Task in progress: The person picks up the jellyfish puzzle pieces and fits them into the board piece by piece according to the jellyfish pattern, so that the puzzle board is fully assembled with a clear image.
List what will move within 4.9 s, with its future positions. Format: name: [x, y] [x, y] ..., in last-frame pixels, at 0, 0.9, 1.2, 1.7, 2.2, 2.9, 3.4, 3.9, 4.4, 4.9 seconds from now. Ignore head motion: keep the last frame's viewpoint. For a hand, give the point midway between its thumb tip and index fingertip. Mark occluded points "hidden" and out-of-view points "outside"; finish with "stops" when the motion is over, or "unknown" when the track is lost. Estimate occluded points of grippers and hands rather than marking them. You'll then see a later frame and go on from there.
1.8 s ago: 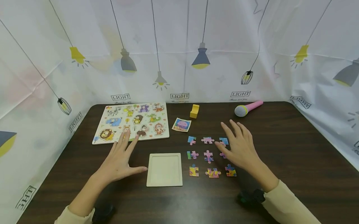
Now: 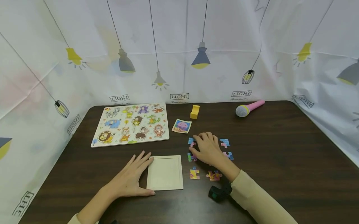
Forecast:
blue corner puzzle piece with pink patch: [191, 141] [190, 143] [190, 142] [188, 142] [184, 141] [174, 151] [164, 160] [157, 162] stops
right hand: [197, 141] [198, 142] [198, 142] [197, 141] [193, 141] [181, 149] [171, 156] [165, 156] stops

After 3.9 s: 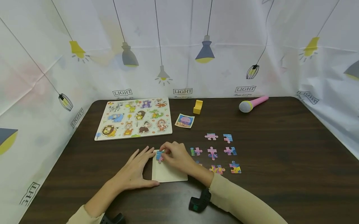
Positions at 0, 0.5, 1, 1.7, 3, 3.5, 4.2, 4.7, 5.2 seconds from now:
right hand: [168, 151] [167, 153] [167, 153] [167, 155] [170, 150] [186, 140] [210, 133] [216, 135] [215, 137]

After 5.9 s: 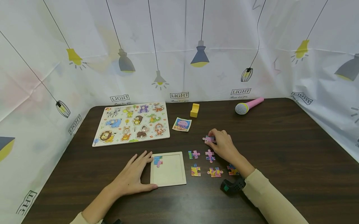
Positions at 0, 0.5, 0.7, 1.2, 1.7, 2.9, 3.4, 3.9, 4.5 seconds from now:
pink puzzle piece with jellyfish eyes: [209, 139] [205, 139] [201, 140] [190, 145] [177, 150] [165, 159] stops
right hand: [212, 138] [209, 136] [206, 137] [195, 142] [183, 147] [172, 155] stops

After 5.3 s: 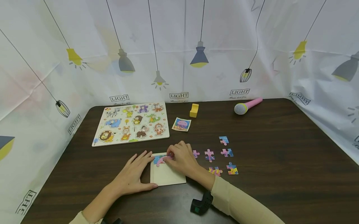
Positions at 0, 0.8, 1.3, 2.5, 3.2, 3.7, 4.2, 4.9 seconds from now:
blue corner puzzle piece with pink tab: [224, 140] [224, 140] [224, 140] [224, 140] [225, 140] [224, 139] [216, 139] [198, 145]
right hand: [173, 156] [179, 151] [195, 143] [229, 138] [230, 139] [230, 138] [223, 138] [205, 142]

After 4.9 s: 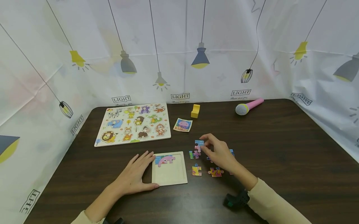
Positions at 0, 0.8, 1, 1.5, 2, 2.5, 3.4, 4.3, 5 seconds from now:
blue corner puzzle piece with pink tab: [199, 145] [180, 153] [178, 155] [177, 157] stops
right hand: [206, 142] [186, 151] [184, 153] [183, 155] [183, 155] [183, 156] [191, 153] [201, 153] [202, 154]

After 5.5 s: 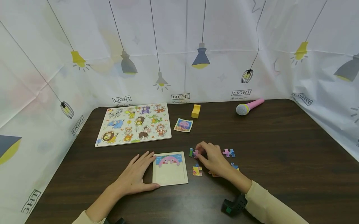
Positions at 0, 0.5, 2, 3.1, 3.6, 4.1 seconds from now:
green and pink edge puzzle piece: [194, 153] [185, 154] [160, 166] [160, 168] stops
right hand: [201, 152] [191, 152] [167, 162] [168, 163] stops

